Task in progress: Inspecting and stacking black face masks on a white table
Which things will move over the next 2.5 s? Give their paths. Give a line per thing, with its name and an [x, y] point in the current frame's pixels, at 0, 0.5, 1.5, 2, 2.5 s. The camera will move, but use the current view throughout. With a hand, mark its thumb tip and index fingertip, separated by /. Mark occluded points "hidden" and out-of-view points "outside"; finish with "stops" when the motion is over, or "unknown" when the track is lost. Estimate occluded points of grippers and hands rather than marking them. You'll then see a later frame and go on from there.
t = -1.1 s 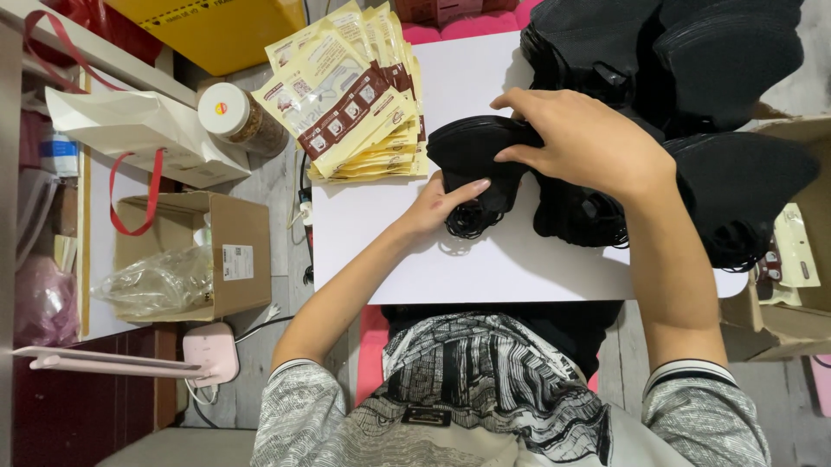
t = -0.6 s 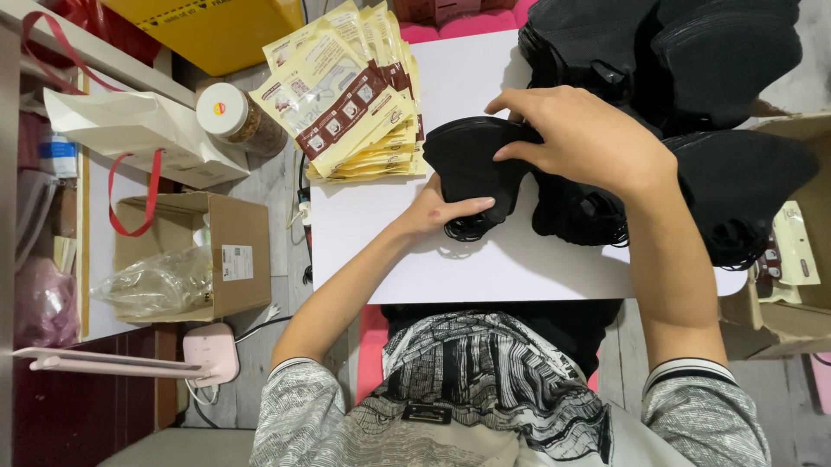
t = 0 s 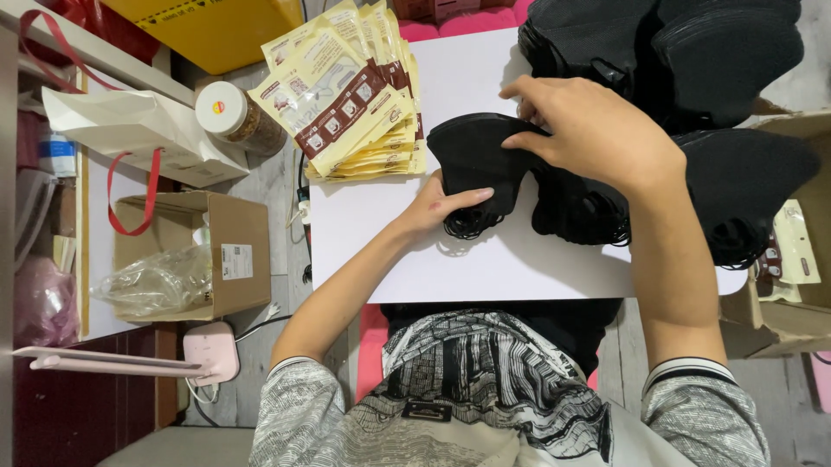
stack of black face masks: [479, 161] [479, 155] [472, 150] stops
left hand: [488, 194]/[493, 171] [485, 187]/[489, 168] [482, 180]/[486, 162] [479, 179]/[482, 159] [477, 177]/[479, 158]
right hand: [511, 145]/[507, 99] [553, 116]/[557, 77] [607, 135]/[597, 110] [607, 138]/[597, 116] [610, 137]/[596, 118]

